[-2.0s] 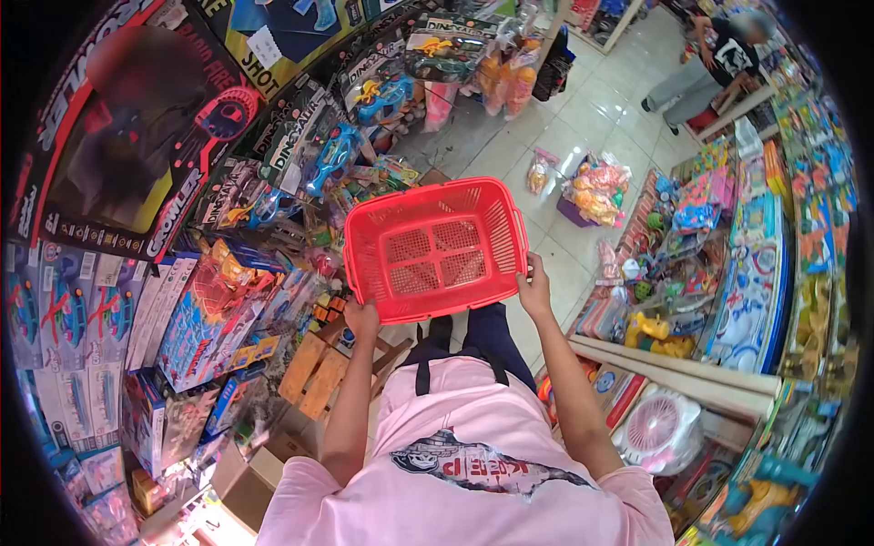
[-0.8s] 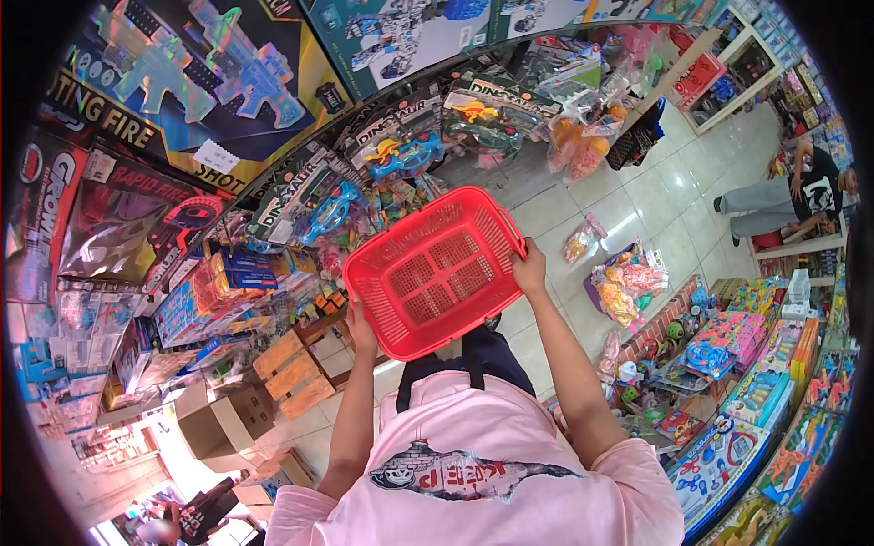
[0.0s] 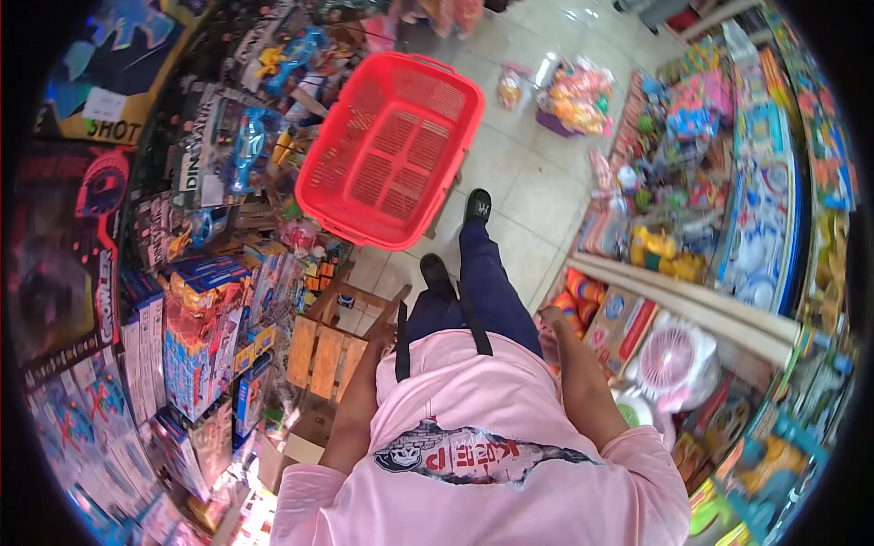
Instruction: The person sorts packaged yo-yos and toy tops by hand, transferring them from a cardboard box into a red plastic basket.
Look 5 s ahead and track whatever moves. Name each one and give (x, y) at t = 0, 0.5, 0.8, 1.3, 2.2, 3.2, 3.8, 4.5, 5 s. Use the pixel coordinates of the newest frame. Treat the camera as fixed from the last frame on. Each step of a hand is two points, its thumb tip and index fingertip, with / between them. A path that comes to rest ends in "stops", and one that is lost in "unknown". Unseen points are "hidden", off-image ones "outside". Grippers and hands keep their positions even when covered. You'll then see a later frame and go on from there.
left hand: (397, 324)/(398, 326) (387, 303)/(391, 310) (423, 308)/(422, 309) (409, 387)/(403, 383) (360, 438)/(357, 436) (383, 474)/(379, 469) (377, 475)/(376, 473) (366, 472)/(366, 471) (375, 488)/(377, 487)
right hand: (534, 315)/(540, 321) (521, 346)/(519, 350) (523, 377)/(520, 375) (474, 447)/(470, 448) (444, 469)/(445, 468) (415, 508)/(410, 507) (419, 507)/(419, 506) (461, 487)/(461, 486) (476, 475)/(479, 474)

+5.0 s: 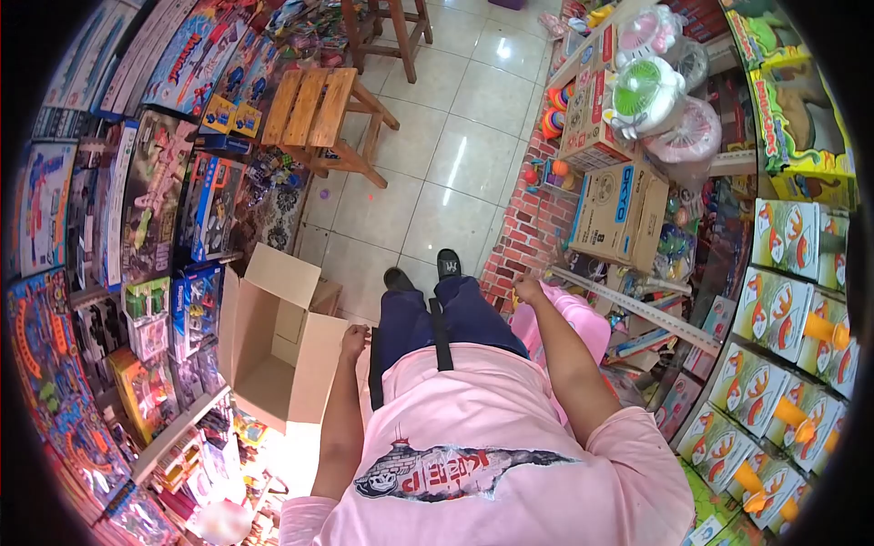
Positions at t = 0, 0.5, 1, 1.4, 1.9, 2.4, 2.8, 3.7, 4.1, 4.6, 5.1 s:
cardboard box with blue print: (410, 393) (410, 393) (410, 393) (422, 392) (431, 399) (416, 370) (431, 307) (399, 192) (337, 147) (333, 141) (330, 157)
left hand: (364, 324)/(368, 327) (362, 359)/(366, 359) (366, 392)/(371, 391) (372, 420)/(369, 422) (369, 430)/(371, 433) (346, 405)/(352, 411) (356, 347)/(359, 346) (302, 170)/(303, 186) (227, 104)/(227, 121) (236, 88)/(228, 100) (233, 84)/(228, 96)
right hand: (509, 281)/(513, 285) (481, 274)/(485, 272) (411, 308)/(417, 304) (388, 357)/(392, 352) (396, 389)/(404, 379) (373, 346)/(382, 338) (393, 286)/(411, 277) (455, 119)/(478, 133) (354, 58)/(376, 71) (335, 59)/(351, 62) (339, 57)/(355, 63)

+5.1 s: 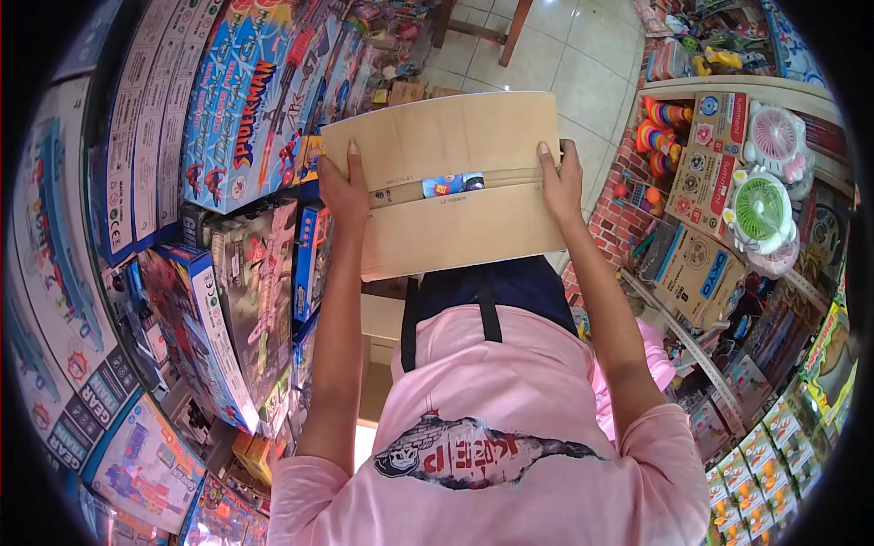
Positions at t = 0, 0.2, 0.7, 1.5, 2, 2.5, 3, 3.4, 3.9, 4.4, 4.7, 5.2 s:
cardboard box with blue print: (448, 187) (447, 185) (447, 190) (444, 200) (450, 197) (453, 184) (457, 203) (462, 252) (459, 238) (461, 190) (463, 200) (486, 237)
left hand: (356, 147)/(341, 157) (356, 145)/(338, 155) (320, 160)/(321, 152) (369, 145)/(363, 126) (360, 166)/(357, 137) (342, 206)/(342, 196) (326, 238)/(346, 219) (340, 324)/(343, 289) (397, 298)/(373, 268) (383, 256)/(379, 226) (406, 268)/(414, 229) (518, 311)/(528, 287)
right hand: (543, 147)/(553, 149) (544, 146)/(556, 139) (561, 142)/(572, 138) (524, 152)/(553, 136) (547, 174)/(576, 148) (570, 233)/(550, 234) (577, 272)/(555, 256) (535, 336)/(537, 313) (518, 307)/(543, 284) (513, 293)/(529, 283) (520, 296)/(538, 285) (543, 304)/(549, 275)

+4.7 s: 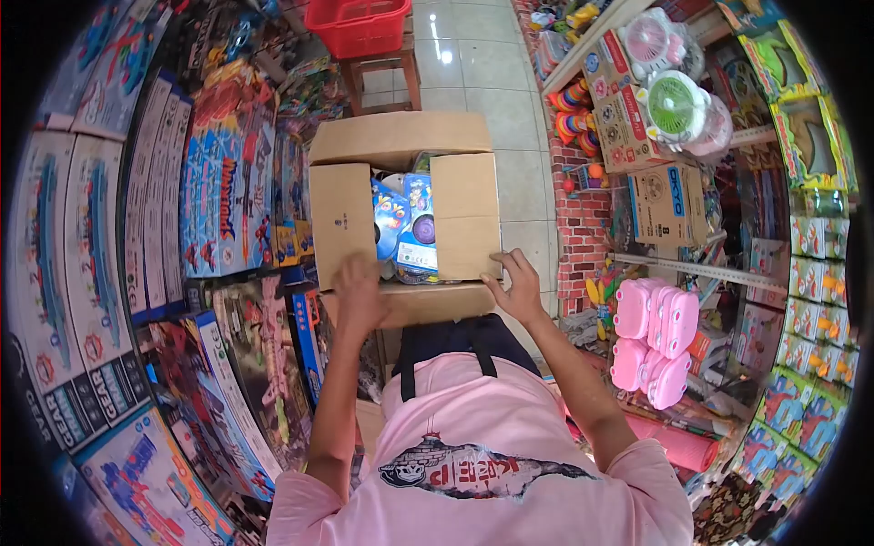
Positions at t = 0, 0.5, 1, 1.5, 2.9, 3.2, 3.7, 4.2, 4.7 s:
cardboard box with blue print: (404, 218) (416, 226) (428, 232) (413, 229) (395, 224) (400, 220) (414, 217) stops
blue yo-yo pack with purple yo-yo: (419, 224) (419, 224) (419, 224) (419, 224) (419, 224) (419, 224) (419, 224) (438, 219) (439, 224)
left hand: (384, 297)/(377, 260) (480, 276)/(480, 254) (515, 279)/(504, 249) (492, 282)/(499, 264) (302, 294)/(283, 273) (308, 288)/(297, 267) (320, 275)/(319, 259) (365, 247)/(345, 220) (379, 256)/(364, 227)
right hand: (487, 276)/(497, 259) (506, 268)/(502, 246) (550, 260)/(555, 244) (512, 259)/(509, 241) (311, 284)/(312, 240) (316, 256)/(323, 247) (334, 260)/(333, 248) (448, 226)/(478, 220) (445, 233)/(467, 231)

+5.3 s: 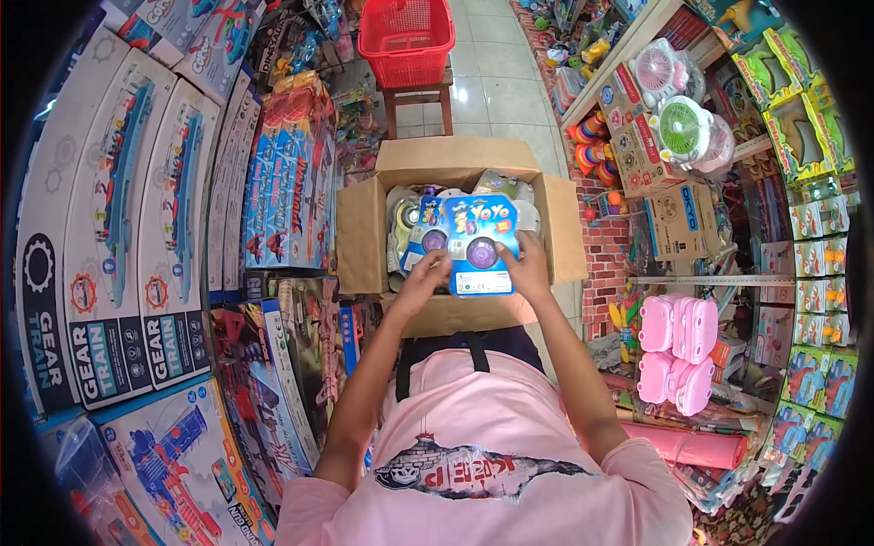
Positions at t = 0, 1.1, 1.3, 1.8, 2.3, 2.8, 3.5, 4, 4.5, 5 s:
blue yo-yo pack with purple yo-yo: (482, 246) (379, 290) (399, 276) (508, 245) (603, 223) (619, 191) (552, 115) (516, 97) (478, 97) (432, 118)
blue yo-yo pack with purple yo-yo: (429, 233) (429, 237) (472, 234) (601, 224) (663, 227) (671, 199) (604, 94) (540, 51) (482, 17) (410, 30)
left hand: (446, 263)/(450, 256) (377, 299)/(367, 285) (398, 283)/(392, 272) (523, 253)/(508, 241) (621, 227)/(605, 220) (635, 191)/(620, 187) (559, 105)/(550, 109) (520, 83)/(513, 91) (477, 81)/(475, 95) (429, 107)/(430, 121)
right hand: (500, 246)/(512, 232) (435, 244)/(440, 238) (484, 243)/(483, 234) (621, 229)/(607, 223) (668, 236)/(662, 230) (677, 206)/(669, 202) (615, 89)/(606, 96) (552, 47)/(547, 52) (479, 9)/(480, 19) (403, 18)/(409, 25)

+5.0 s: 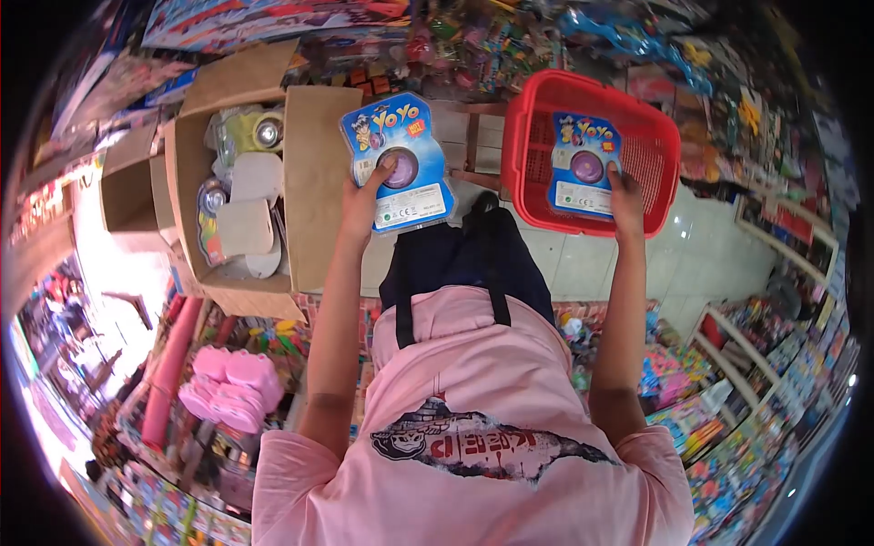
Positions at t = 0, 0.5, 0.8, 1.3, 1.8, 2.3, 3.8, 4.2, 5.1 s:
blue yo-yo pack with purple yo-yo: (396, 164) (409, 225) (450, 221) (595, 165) (577, 158) (567, 154) (574, 165) stops
blue yo-yo pack with purple yo-yo: (584, 165) (534, 147) (532, 146) (577, 128) (537, 147) (535, 145) (553, 141) hidden hidden
green packaged spinning top: (283, 244) (283, 244) (283, 244) (283, 244) (283, 244) (283, 244) (283, 244) (283, 244) (240, 241)
left hand: (387, 163)/(383, 161) (406, 230)/(401, 226) (460, 227)/(445, 223) (611, 162)/(587, 148) (564, 164)/(554, 157) (558, 167)/(545, 157) (411, 354)/(417, 355) (283, 339)/(280, 333) (227, 283)/(233, 272)
right hand: (614, 163)/(606, 169) (545, 149)/(543, 147) (550, 159)/(555, 158) (634, 164)/(612, 161) (594, 162)/(598, 152) (585, 155)/(592, 147) (523, 238)/(530, 236) (292, 232)/(290, 224) (241, 229)/(236, 219)

